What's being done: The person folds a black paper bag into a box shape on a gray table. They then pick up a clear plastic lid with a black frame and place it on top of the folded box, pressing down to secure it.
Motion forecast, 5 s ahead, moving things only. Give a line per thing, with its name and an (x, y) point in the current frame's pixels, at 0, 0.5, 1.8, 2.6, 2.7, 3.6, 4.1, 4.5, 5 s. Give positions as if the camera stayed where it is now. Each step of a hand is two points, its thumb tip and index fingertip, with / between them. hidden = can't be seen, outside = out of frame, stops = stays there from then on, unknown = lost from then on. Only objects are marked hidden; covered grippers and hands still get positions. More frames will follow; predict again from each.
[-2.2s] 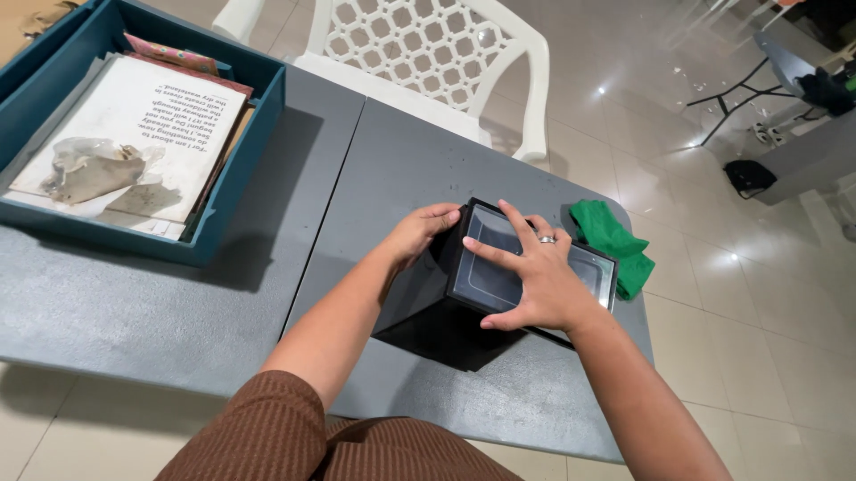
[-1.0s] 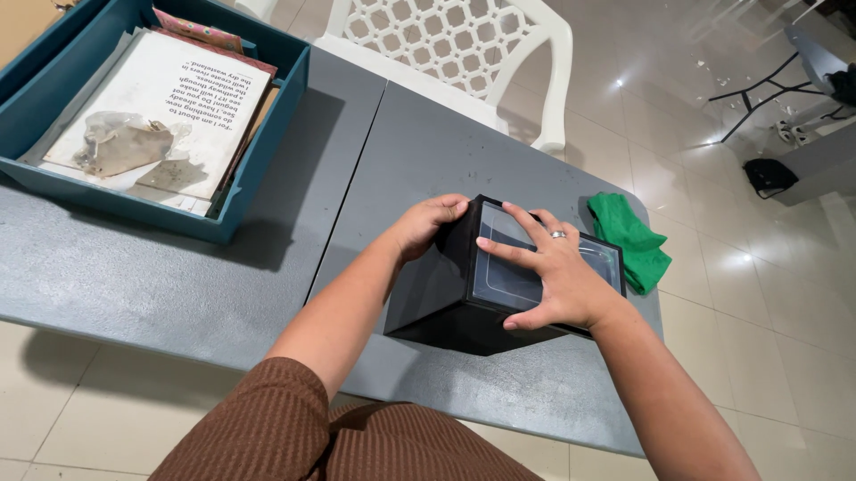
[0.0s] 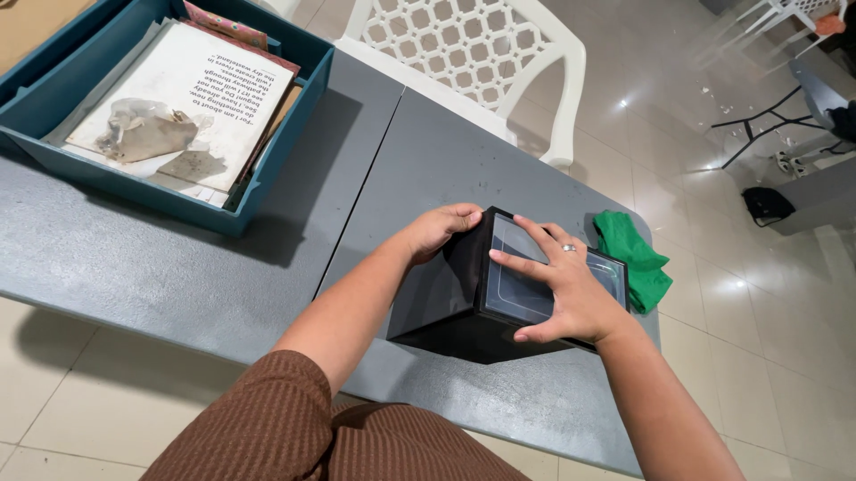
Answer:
right hand: (516, 343)/(494, 261) (537, 328)/(499, 246) (508, 335)/(492, 254) (501, 325)/(492, 247) (502, 330)/(486, 248) (504, 334)/(493, 251) (505, 339)/(492, 254) (505, 344)/(489, 260) (516, 328)/(489, 243)

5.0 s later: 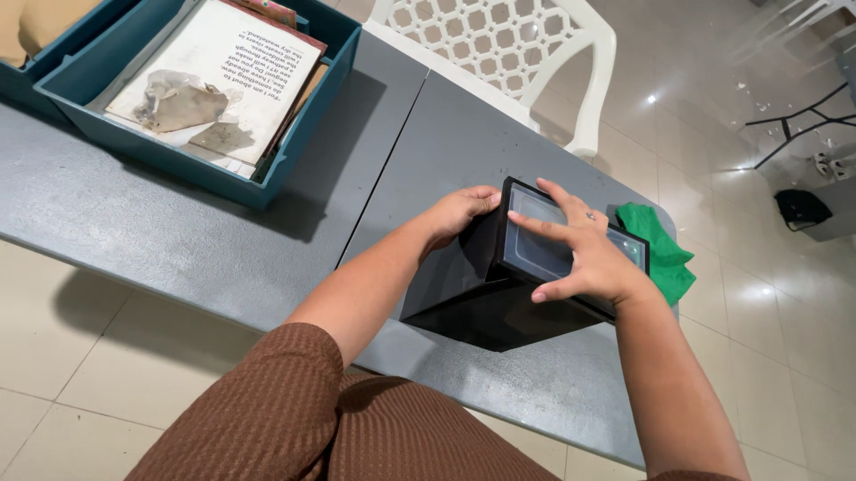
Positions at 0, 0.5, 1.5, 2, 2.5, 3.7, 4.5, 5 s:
black folded box body: (490, 294) (507, 291) (546, 292) (559, 305) (552, 311) (593, 325) (601, 332) (569, 328)
clear plastic lid with black frame: (572, 247) (567, 209) (618, 214) (617, 222) (622, 233) (651, 250) (641, 262) (661, 241)
left hand: (499, 197)/(511, 203) (498, 198)/(509, 206) (556, 171)/(561, 177) (565, 183)/(574, 189) (562, 190)/(570, 200) (598, 236)/(599, 247) (611, 236)/(611, 249) (543, 213)/(552, 222)
right hand: (536, 308)/(512, 223) (544, 238)/(527, 168) (642, 220)/(571, 177) (640, 221)/(576, 189) (662, 217)/(567, 184) (717, 268)/(644, 196) (658, 287)/(610, 208) (600, 285)/(581, 206)

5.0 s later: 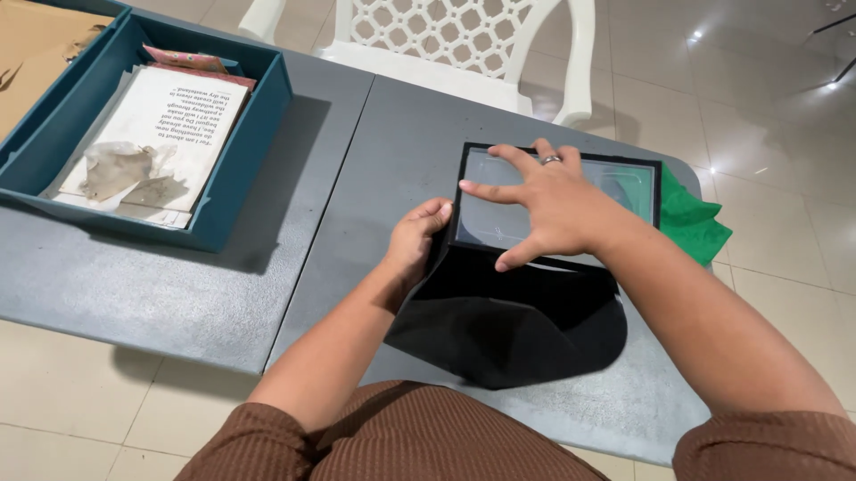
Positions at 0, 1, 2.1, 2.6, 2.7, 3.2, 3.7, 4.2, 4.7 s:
black folded box body: (502, 318) (458, 300) (442, 289) (445, 284) (443, 285) (451, 279) (473, 292) (498, 308) (475, 297)
clear plastic lid with black frame: (558, 208) (509, 233) (516, 233) (520, 224) (518, 225) (523, 221) (527, 225) (515, 231) (501, 219)
left hand: (450, 204)/(462, 211) (430, 178)/(441, 189) (453, 192)/(459, 179) (453, 187)/(457, 176) (451, 195)/(458, 176) (444, 289)/(445, 167) (449, 309)/(456, 167) (478, 286)/(516, 233) (445, 273)/(494, 220)
right hand: (504, 270)/(464, 191) (457, 299)/(425, 217) (463, 309)/(438, 218) (474, 291)/(479, 227) (479, 292)/(482, 227) (495, 289)/(494, 226) (525, 281)/(517, 249) (566, 305)/(577, 269) (535, 279)/(579, 229)

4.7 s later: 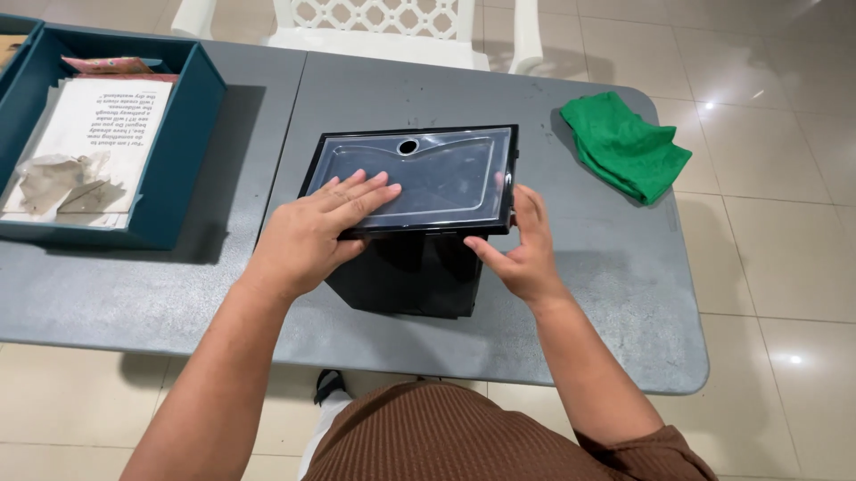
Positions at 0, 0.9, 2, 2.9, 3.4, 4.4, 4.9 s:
black folded box body: (408, 267) (412, 262) (417, 262) (417, 266) (416, 274) (385, 289) (391, 294)
clear plastic lid with black frame: (409, 182) (406, 176) (414, 179) (414, 170) (409, 180) (407, 200) (426, 209)
left hand: (362, 246)/(396, 184) (381, 242)/(406, 183) (396, 244)/(415, 187) (396, 239)/(412, 185) (403, 254)/(410, 190) (395, 256)/(407, 206) (342, 280)/(321, 213)
right hand: (470, 241)/(506, 182) (480, 261)/(507, 229) (485, 255)/(525, 216) (492, 259)/(525, 249) (491, 269)/(523, 258) (427, 273)/(431, 230) (451, 271)/(449, 238)

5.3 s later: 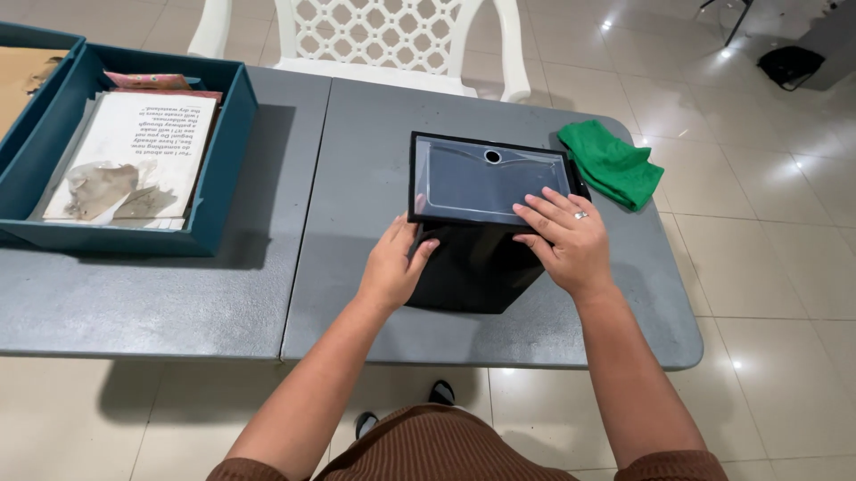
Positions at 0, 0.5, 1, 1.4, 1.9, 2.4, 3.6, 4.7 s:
black folded box body: (479, 261) (478, 257) (481, 256) (483, 258) (506, 260) (514, 258) (491, 259) (494, 255)
clear plastic lid with black frame: (492, 182) (503, 177) (502, 175) (509, 176) (511, 181) (491, 186) (487, 181) (481, 180)
left hand: (432, 241)/(421, 207) (423, 228)/(419, 217) (422, 231)/(421, 222) (429, 230)/(426, 224) (519, 231)/(504, 152) (519, 257)/(540, 152) (520, 239)/(547, 156) (511, 241)/(541, 157)
right hand: (517, 234)/(520, 207) (530, 229)/(527, 200) (520, 229)/(530, 199) (523, 230)/(535, 200) (529, 235)/(531, 204) (542, 245)/(531, 212) (526, 243)/(572, 150) (553, 195)/(564, 142)

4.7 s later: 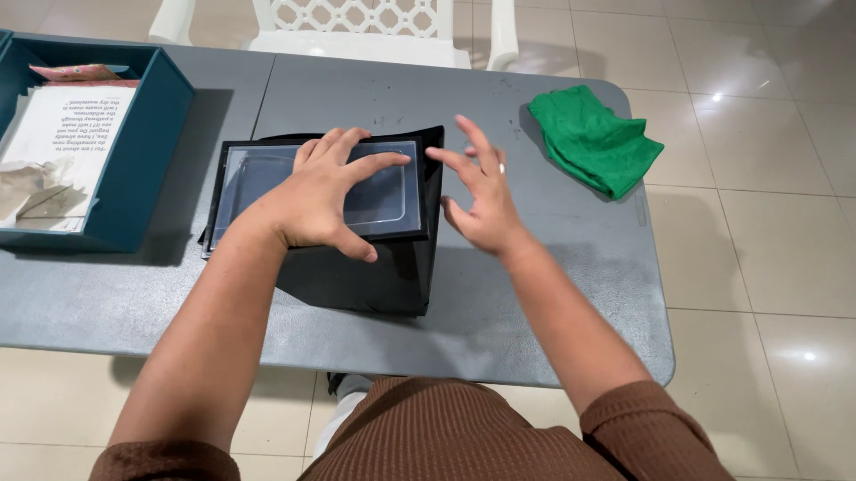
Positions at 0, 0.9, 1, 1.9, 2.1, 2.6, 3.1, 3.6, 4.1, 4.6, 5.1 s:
black folded box body: (364, 274) (401, 208) (401, 209) (392, 284) (396, 290) (369, 249) (374, 256) (373, 256) (362, 227) (357, 222) (354, 226)
clear plastic lid with black frame: (318, 194) (319, 214) (312, 216) (329, 198) (328, 202) (320, 174) (349, 146) (401, 173) (410, 198) (391, 199) (381, 203)
left hand: (365, 262)/(403, 160) (315, 279)/(345, 165) (306, 289)/(340, 171) (366, 284)/(426, 181) (356, 289)/(419, 191) (245, 291)/(362, 132) (273, 235)/(374, 90) (348, 191)/(368, 161) (359, 231)/(387, 196) (333, 225)/(358, 197) (344, 209)/(347, 189)
right hand: (448, 200)/(444, 139) (465, 175)/(461, 162) (482, 167)/(467, 150) (459, 214)/(461, 194) (460, 214)/(454, 194) (462, 215)/(462, 196) (462, 223)/(466, 204) (459, 226)/(461, 205) (459, 211)/(458, 196) (455, 209)/(455, 193) (464, 204)/(454, 190)

